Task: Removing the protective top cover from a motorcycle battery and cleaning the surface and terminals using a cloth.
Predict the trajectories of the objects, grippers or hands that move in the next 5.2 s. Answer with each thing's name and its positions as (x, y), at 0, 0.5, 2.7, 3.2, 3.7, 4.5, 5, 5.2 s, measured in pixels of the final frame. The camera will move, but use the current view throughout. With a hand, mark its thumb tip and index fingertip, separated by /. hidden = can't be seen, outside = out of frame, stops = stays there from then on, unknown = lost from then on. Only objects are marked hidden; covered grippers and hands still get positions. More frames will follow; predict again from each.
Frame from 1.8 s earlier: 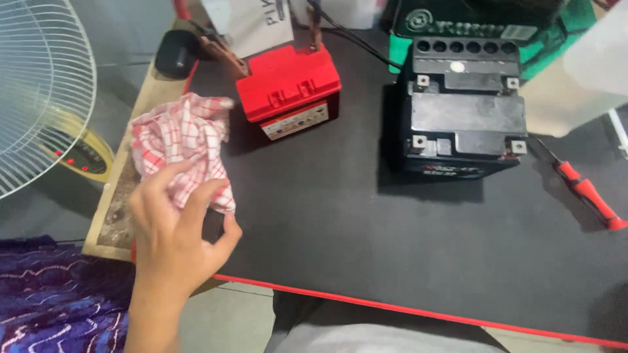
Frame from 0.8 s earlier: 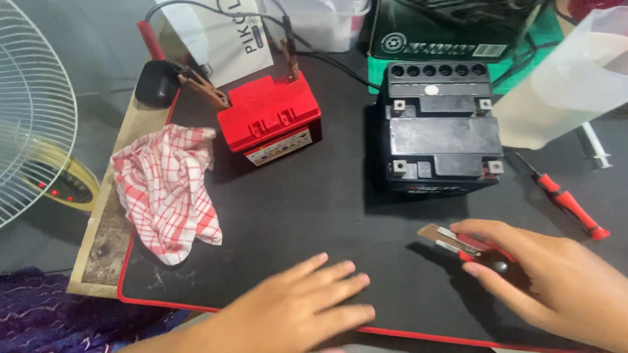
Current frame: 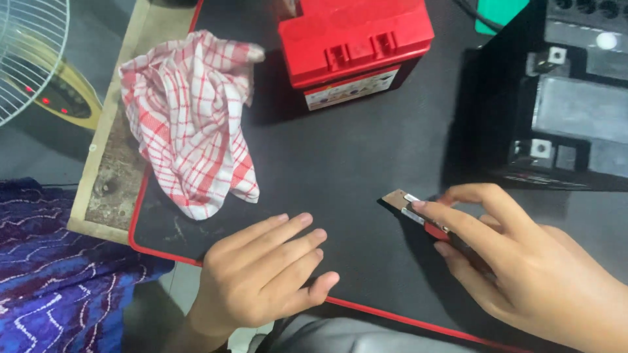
red and white checkered cloth: (191, 120) (191, 120) (191, 120) (191, 120) (344, 206) outside (591, 266) outside
red utility knife: (442, 227) (413, 161) hidden hidden outside stops
left hand: (337, 273)/(319, 258) (346, 261)/(328, 214) (442, 330)/(460, 248) (314, 189)/(309, 166) (388, 307)/(398, 310) (528, 185)/(546, 115) (521, 196)/(547, 116) (522, 196)/(547, 117)
right hand: (452, 253)/(426, 205) (409, 193)/(392, 142) unknown

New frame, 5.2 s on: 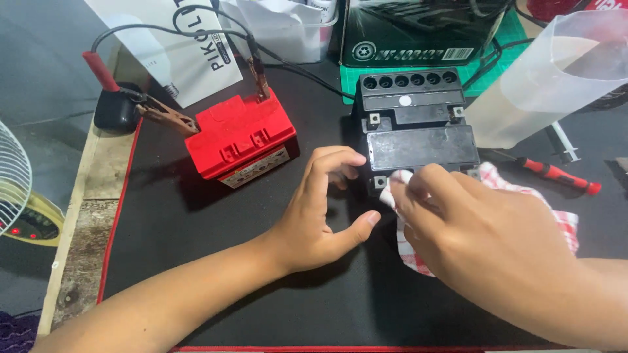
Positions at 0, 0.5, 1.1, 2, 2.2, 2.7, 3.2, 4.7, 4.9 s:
red and white checkered cloth: (471, 226) (428, 250) (457, 248) (444, 253) (448, 254) (443, 259) stops
left hand: (372, 218)/(360, 163) (371, 216)/(359, 162) (366, 182)/(372, 166) (371, 168)/(366, 166) (370, 167)/(368, 166) (371, 170)/(366, 165) (358, 165)/(363, 170) (373, 187)/(351, 182) (361, 185)/(343, 185)
right hand: (416, 219)/(403, 192) (409, 215)/(397, 189) (394, 177)/(389, 165) (395, 187)/(413, 177) (402, 175)/(403, 165) (397, 173)/(413, 181) (400, 162)/(420, 183) (400, 171)/(402, 171) (397, 185)/(396, 169)

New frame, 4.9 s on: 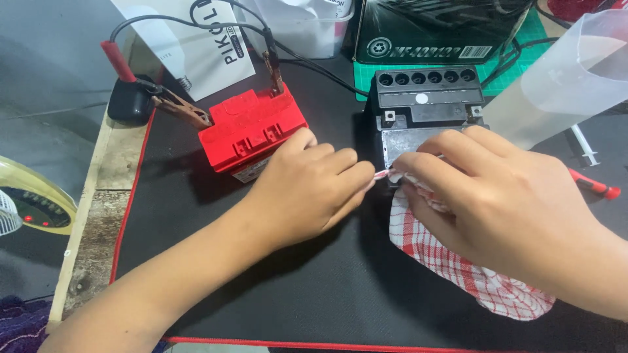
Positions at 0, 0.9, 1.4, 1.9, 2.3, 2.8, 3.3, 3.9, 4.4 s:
red and white checkered cloth: (459, 263) (466, 264) (467, 264) (468, 271) (463, 271) (465, 269) (467, 273) stops
left hand: (372, 182)/(353, 182) (374, 174)/(352, 178) (366, 158)/(380, 166) (384, 170)/(372, 175) (384, 180)/(370, 165) (362, 185)/(357, 189) (362, 195)/(353, 202) (388, 200)/(370, 208) (377, 203)/(372, 197)
right hand: (410, 183)/(409, 168) (417, 169)/(439, 171) (411, 175)/(420, 165) (415, 177)/(435, 185) (416, 199)/(422, 180) (415, 193)/(416, 178) (412, 193)/(407, 180) (411, 203)/(400, 176) (401, 199)/(403, 185)

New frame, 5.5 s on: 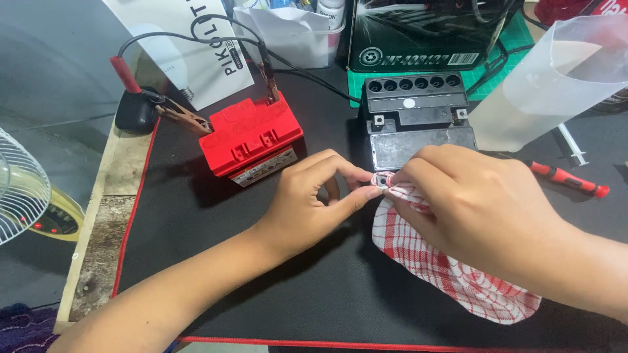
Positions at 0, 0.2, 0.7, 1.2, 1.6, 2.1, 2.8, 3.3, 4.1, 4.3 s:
red and white checkered cloth: (446, 267) (459, 264) (470, 236) (526, 281) (513, 283) (509, 278) (550, 250) (529, 276) (508, 298) (504, 301)
black battery with flat sealed top: (417, 157) (417, 157) (417, 157) (436, 170) (435, 167) (434, 192) (455, 207) (457, 207) (445, 206) (445, 205)
left hand: (376, 193)/(368, 185) (374, 194)/(368, 184) (374, 210)/(370, 177) (380, 207)/(367, 135) (384, 207)/(370, 142) (401, 255)/(368, 194) (404, 275)/(396, 209) (405, 273)/(408, 208) (404, 255)/(409, 176) (404, 255)/(409, 175)
right hand: (393, 196)/(419, 186) (395, 195)/(416, 189) (437, 166)/(440, 159) (488, 205)/(472, 193) (465, 215)/(464, 200) (474, 205)/(471, 192) (547, 162)/(556, 158) (483, 192)/(475, 176) (458, 230)/(436, 207) (460, 236)/(438, 226)

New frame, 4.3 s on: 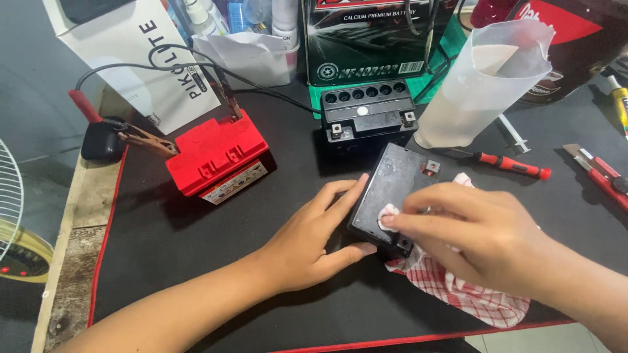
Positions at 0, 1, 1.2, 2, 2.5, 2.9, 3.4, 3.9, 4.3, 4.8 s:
red and white checkered cloth: (456, 279) (466, 283) (468, 261) (463, 284) (469, 268) (493, 227) (502, 231) (508, 247) (520, 237) (504, 257)
black battery with flat sealed top: (394, 198) (389, 196) (386, 205) (384, 197) (380, 208) (393, 198) (414, 187) (431, 188) (438, 210) (451, 221)
left hand: (370, 250)/(367, 176) (368, 249)/(365, 176) (369, 249)/(366, 178) (367, 250)/(366, 176) (367, 250)/(364, 177) (367, 252)/(361, 173) (393, 276)/(405, 221) (435, 262)/(398, 139) (381, 267)/(438, 178) (435, 279)/(453, 189)
right hand: (415, 226)/(394, 219) (377, 217)/(375, 208) (384, 175)/(391, 174) (376, 216)/(375, 208) (381, 200)/(372, 193) (444, 155)/(449, 149) (445, 166)/(436, 164) (458, 196)/(455, 186) (461, 181)/(454, 176) (449, 209)/(455, 213)

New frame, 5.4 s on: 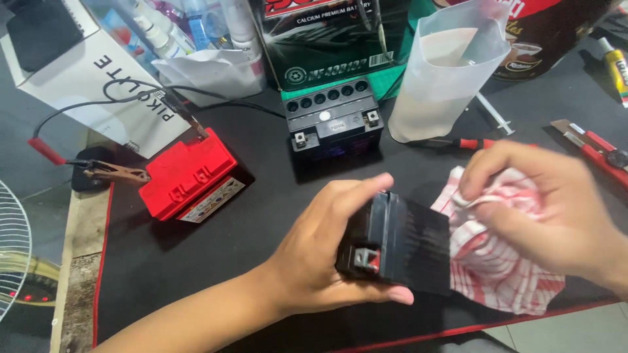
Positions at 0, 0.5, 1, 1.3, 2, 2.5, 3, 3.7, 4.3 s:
red and white checkered cloth: (496, 250) (422, 239) (422, 280) (435, 286) (436, 257) (418, 260) (452, 225) (442, 264) (454, 246)
black battery with flat sealed top: (394, 243) (342, 246) (347, 256) (349, 263) (348, 260) (348, 256) (351, 255) (381, 275) (332, 238)
left hand: (402, 302)/(380, 183) (347, 292)/(326, 183) (360, 307)/(324, 206) (358, 308)/(319, 207) (357, 310)/(316, 208) (359, 310)/(322, 211) (356, 304)/(328, 212) outside/(401, 190) (328, 282)/(298, 200)
right hand: (475, 205)/(468, 199) (380, 243)/(361, 234) (347, 245)/(348, 233) (331, 242)/(340, 237) (348, 219)/(351, 202) (369, 242)/(375, 232) (417, 175)/(421, 173) (429, 256)/(417, 231) (467, 213)/(444, 196)

